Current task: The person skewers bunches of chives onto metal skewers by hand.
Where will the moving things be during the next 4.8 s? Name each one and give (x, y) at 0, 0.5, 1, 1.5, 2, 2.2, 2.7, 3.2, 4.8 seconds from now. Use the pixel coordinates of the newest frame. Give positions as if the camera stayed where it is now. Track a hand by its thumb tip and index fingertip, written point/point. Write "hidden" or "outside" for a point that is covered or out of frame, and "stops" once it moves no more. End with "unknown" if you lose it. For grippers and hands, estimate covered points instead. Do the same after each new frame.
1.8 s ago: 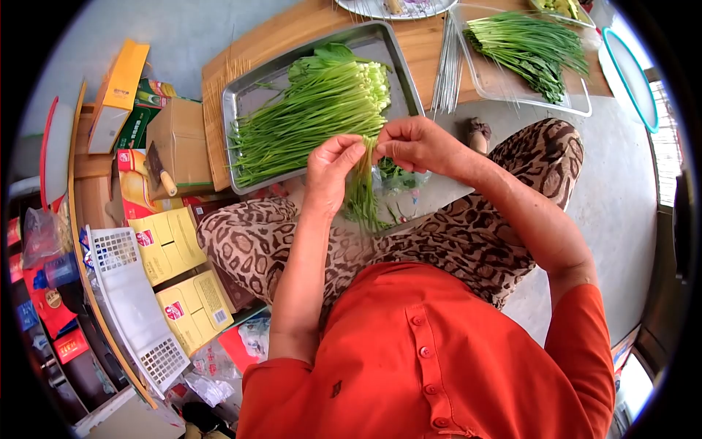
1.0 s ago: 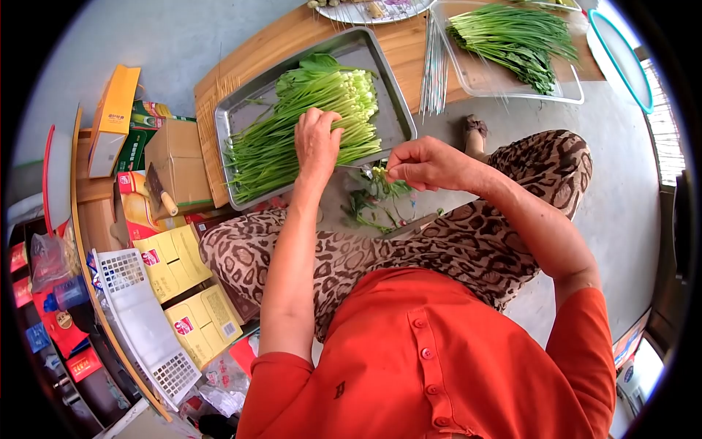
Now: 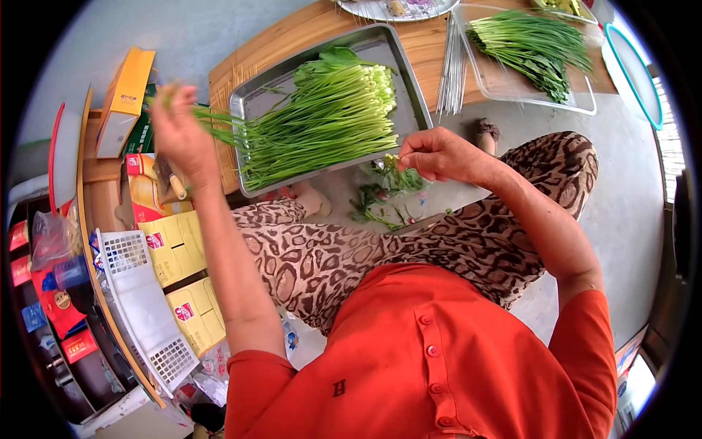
metal skewer threaded with chives: (395, 167) (389, 150) (383, 148) (387, 149) (389, 150) (389, 151) (392, 139) (389, 133) (383, 155)
small bunch of green chives: (197, 116) (318, 167) (344, 170) (347, 170) (347, 171) (347, 173) (349, 173) (379, 180) (344, 176)
left hand: (180, 93)/(181, 80) (312, 118)/(319, 111) (336, 127)/(341, 121) (336, 127)/(343, 123) (341, 130)/(345, 124) (343, 133)/(348, 128) (358, 138)/(363, 136) (399, 153)/(402, 157) (337, 137)/(341, 133)
right hand: (405, 163)/(405, 171) (406, 141)/(405, 155) (395, 142)/(395, 155) (397, 145)/(396, 157) (401, 148)/(400, 159) (401, 150)/(401, 161) (402, 137)/(402, 144) (398, 138)/(399, 141) (395, 153)/(394, 164)

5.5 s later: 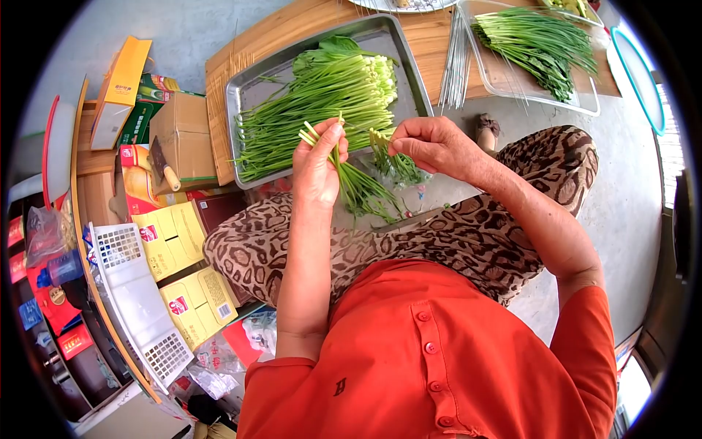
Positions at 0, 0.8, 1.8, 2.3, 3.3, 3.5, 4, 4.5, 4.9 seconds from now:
metal skewer threaded with chives: (383, 146) (383, 147) (380, 133) (382, 145) (380, 148) (379, 149) (385, 137) (373, 140) (381, 129)
small bunch of green chives: (340, 167) (341, 169) (371, 174) (340, 175) (337, 173) (336, 173) (341, 174) (373, 182) (366, 184)
left hand: (335, 126)/(338, 122) (338, 130)/(341, 125) (397, 154)/(397, 155) (340, 131)/(347, 129) (334, 130)/(338, 126) (338, 130)/(340, 127) (340, 134)/(345, 134) (406, 157)/(405, 169) (381, 150)/(389, 146)

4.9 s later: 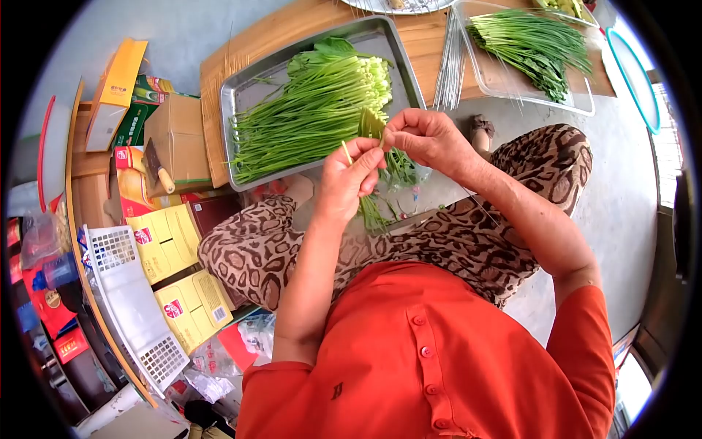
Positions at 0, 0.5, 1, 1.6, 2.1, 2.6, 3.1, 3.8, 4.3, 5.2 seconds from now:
metal skewer threaded with chives: (375, 130) (369, 149) (368, 149) (369, 151) (370, 152) (370, 152) (374, 141) (374, 138) (370, 151) (369, 149)
small bunch of green chives: (361, 184) (332, 177) (330, 178) (328, 179) (327, 180) (329, 181) (343, 177) (339, 174) stops
left hand: (376, 150)/(384, 147) (322, 132)/(333, 128) unknown
right hand: (389, 138)/(390, 141) (388, 149)/(383, 158) stops

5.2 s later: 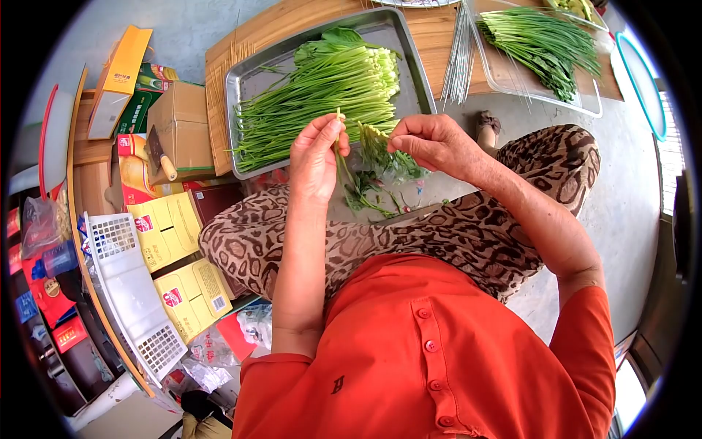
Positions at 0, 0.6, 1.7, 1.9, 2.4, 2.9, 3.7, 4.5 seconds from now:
metal skewer threaded with chives: (377, 139) (377, 137) (394, 152) (399, 152) (400, 152) (397, 152) (395, 138) (391, 137)
small bunch of green chives: hidden hidden hidden hidden (323, 108) (255, 100) (343, 159) (350, 160)
left hand: (334, 122)/(339, 117) (356, 124)/(361, 113) (334, 128)/(337, 121) (355, 108)/(354, 95) (353, 104)/(348, 94) (268, 67)/(268, 57) (337, 114)/(344, 110) (342, 114)/(350, 109)

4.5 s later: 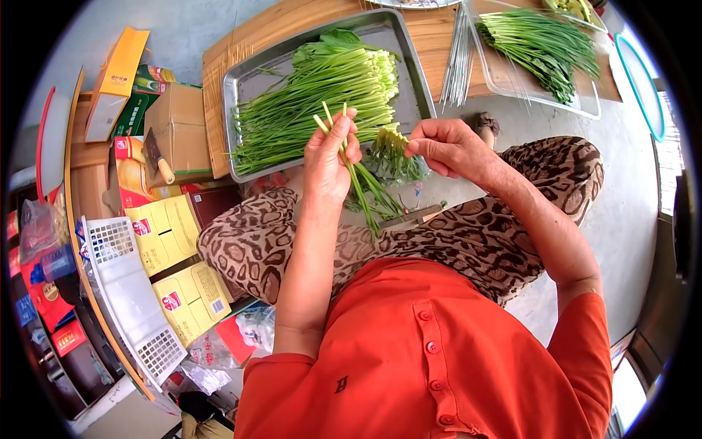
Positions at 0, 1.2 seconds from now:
small bunch of green chives: (350, 165) (361, 175)
left hand: (342, 119)/(350, 113) (371, 131)/(373, 124)

